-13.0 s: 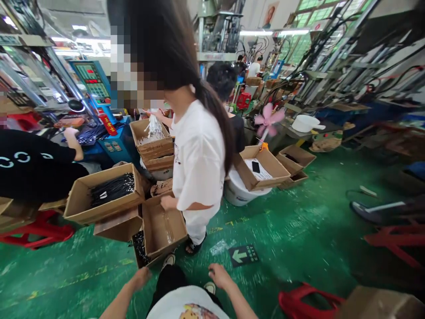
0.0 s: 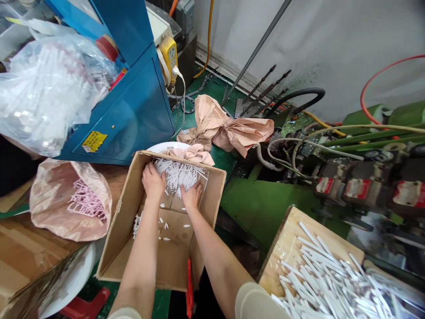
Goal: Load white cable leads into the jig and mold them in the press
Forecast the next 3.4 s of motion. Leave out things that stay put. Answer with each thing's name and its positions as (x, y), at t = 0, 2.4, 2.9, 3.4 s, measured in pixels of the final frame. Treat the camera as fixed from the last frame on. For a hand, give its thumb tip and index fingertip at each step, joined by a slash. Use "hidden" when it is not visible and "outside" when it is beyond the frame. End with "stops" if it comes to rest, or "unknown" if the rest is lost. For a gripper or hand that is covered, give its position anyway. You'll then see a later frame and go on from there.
large bundle of white cable leads: (175, 175) (174, 307) outside outside
right hand: (183, 185)/(200, 180) (157, 311)/(183, 278) outside outside/(371, 304)

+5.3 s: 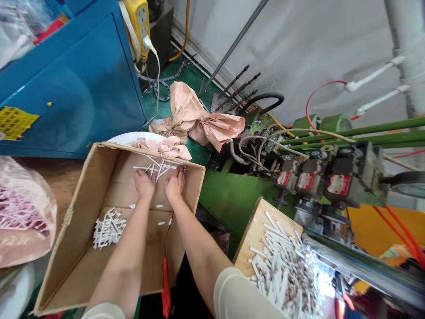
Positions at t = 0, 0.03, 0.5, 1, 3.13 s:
left hand: (154, 173)/(145, 171) (154, 173)/(146, 171) (147, 167)/(145, 163) (152, 171)/(153, 161) (160, 175)/(160, 177)
right hand: (168, 179)/(177, 167) (167, 179)/(176, 166) (167, 174)/(170, 167) (170, 179)/(169, 176) (168, 191)/(168, 186)

